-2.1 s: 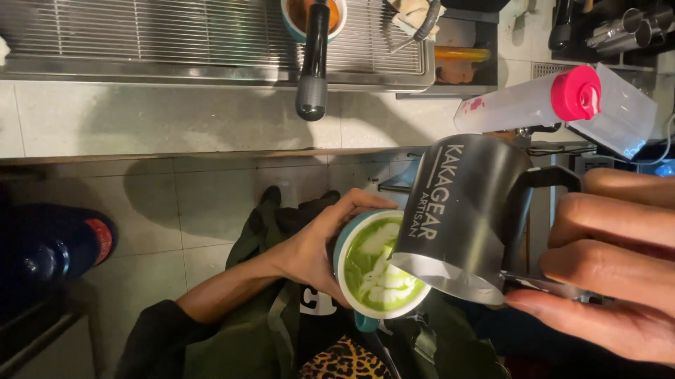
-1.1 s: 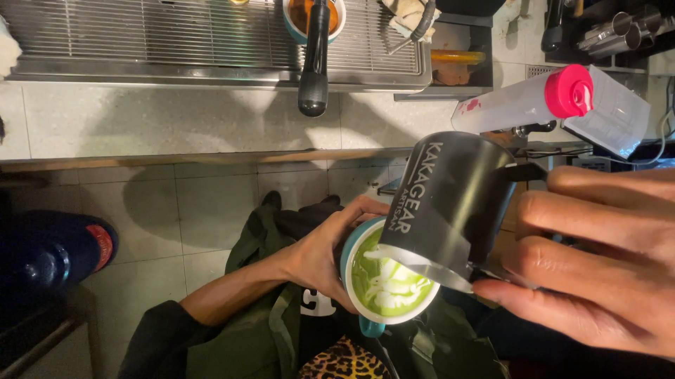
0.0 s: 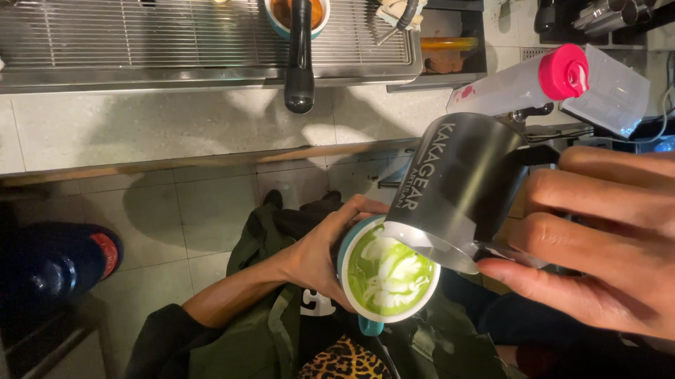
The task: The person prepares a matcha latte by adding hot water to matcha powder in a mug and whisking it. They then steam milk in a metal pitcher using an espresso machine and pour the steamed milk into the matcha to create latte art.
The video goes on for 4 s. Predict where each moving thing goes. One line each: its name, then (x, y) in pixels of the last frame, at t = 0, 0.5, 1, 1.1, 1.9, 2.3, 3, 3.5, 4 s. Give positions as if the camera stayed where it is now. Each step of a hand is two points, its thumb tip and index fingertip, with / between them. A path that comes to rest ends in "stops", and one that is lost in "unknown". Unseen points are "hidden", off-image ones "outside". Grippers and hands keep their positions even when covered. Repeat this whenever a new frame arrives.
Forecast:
teal mug of matcha latte: (387, 268) (385, 270) (385, 270) (385, 270) (386, 268) (382, 262) (372, 242) stops
black metal milk pitcher: (457, 192) (451, 194) (445, 197) (445, 194) (447, 201) (513, 196) (478, 197) (464, 196) (470, 194)
left hand: (360, 314)/(389, 212) (359, 315)/(386, 214) (359, 315)/(387, 214) (360, 314)/(387, 214) (358, 314)/(388, 212) (354, 310)/(381, 207) (352, 290)/(366, 189) (353, 291)/(363, 185) (351, 292)/(361, 186)

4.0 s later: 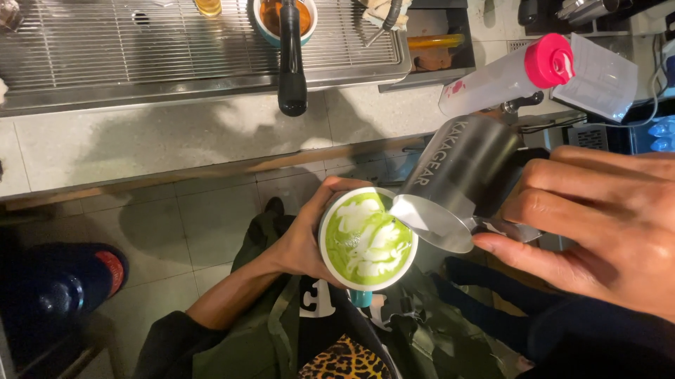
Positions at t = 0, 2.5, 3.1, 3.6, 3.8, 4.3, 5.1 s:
teal mug of matcha latte: (368, 239) (366, 245) (368, 239) (370, 228) (369, 222) (360, 213) (356, 202)
black metal milk pitcher: (458, 183) hidden (546, 181) (521, 180) (522, 168) (447, 132) (403, 111)
left hand: (352, 288)/(354, 183) (353, 296)/(362, 193) (356, 286)/(354, 175) (354, 276)/(351, 172) (352, 270)/(345, 165) (357, 263)/(351, 161) (362, 254)/(339, 156)

